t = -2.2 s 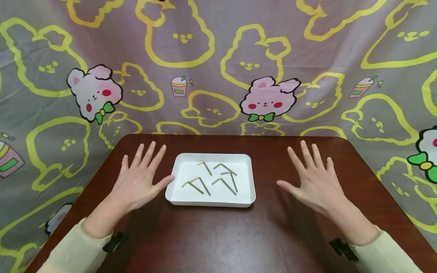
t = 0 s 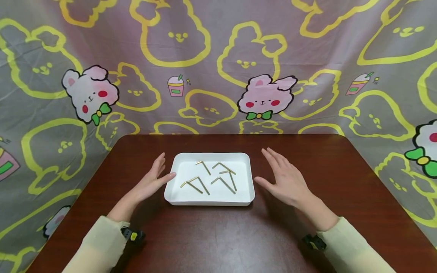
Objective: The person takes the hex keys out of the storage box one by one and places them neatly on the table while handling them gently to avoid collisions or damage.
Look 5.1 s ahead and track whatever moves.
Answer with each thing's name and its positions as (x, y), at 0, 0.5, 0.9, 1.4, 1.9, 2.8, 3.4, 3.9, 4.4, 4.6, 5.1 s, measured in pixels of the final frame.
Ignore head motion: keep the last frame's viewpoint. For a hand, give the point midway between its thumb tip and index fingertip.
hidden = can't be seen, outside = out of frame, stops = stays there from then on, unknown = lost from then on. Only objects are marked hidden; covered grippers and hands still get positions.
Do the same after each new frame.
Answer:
left hand: (168, 163) (173, 168) (173, 171) (172, 174) stops

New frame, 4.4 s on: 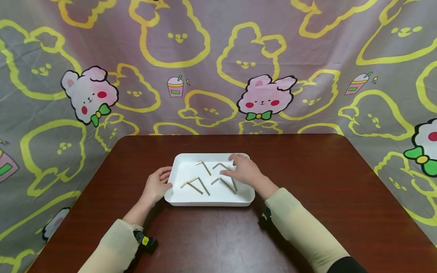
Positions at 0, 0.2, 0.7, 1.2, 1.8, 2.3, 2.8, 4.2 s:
right hand: (225, 166) (225, 171) (228, 175) (228, 177) stops

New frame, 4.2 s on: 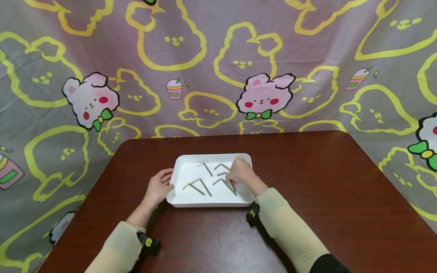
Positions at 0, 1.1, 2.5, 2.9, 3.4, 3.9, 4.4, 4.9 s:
brass L-shaped hex key: (231, 180) (229, 175) (249, 155) (263, 152) (274, 157) (275, 164) stops
right hand: (230, 179) (229, 174) (248, 154) (263, 151) (274, 156) (275, 162) stops

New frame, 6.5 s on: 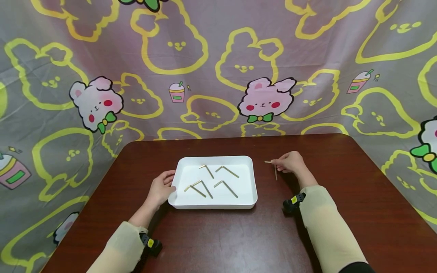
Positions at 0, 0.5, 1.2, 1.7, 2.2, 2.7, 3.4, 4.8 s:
right hand: (275, 163) (267, 151) (241, 155) (227, 172) (226, 183) (226, 187) stops

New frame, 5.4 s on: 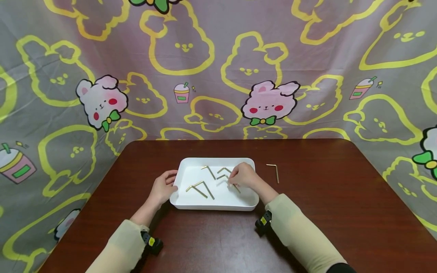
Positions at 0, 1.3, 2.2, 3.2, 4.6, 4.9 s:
brass L-shaped hex key: (230, 180) (273, 158) (292, 161) (292, 170) stops
right hand: (230, 182) (272, 159) (292, 162) (292, 171) stops

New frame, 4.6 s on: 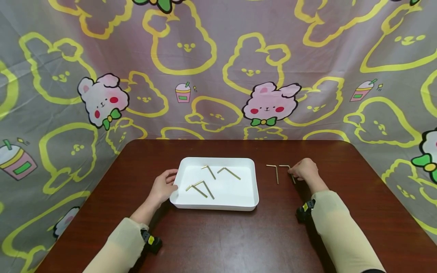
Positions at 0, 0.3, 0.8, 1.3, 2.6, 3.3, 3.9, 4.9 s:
right hand: (290, 174) (290, 174) (291, 170) (288, 163) (240, 162) (236, 168) (230, 171) (229, 176)

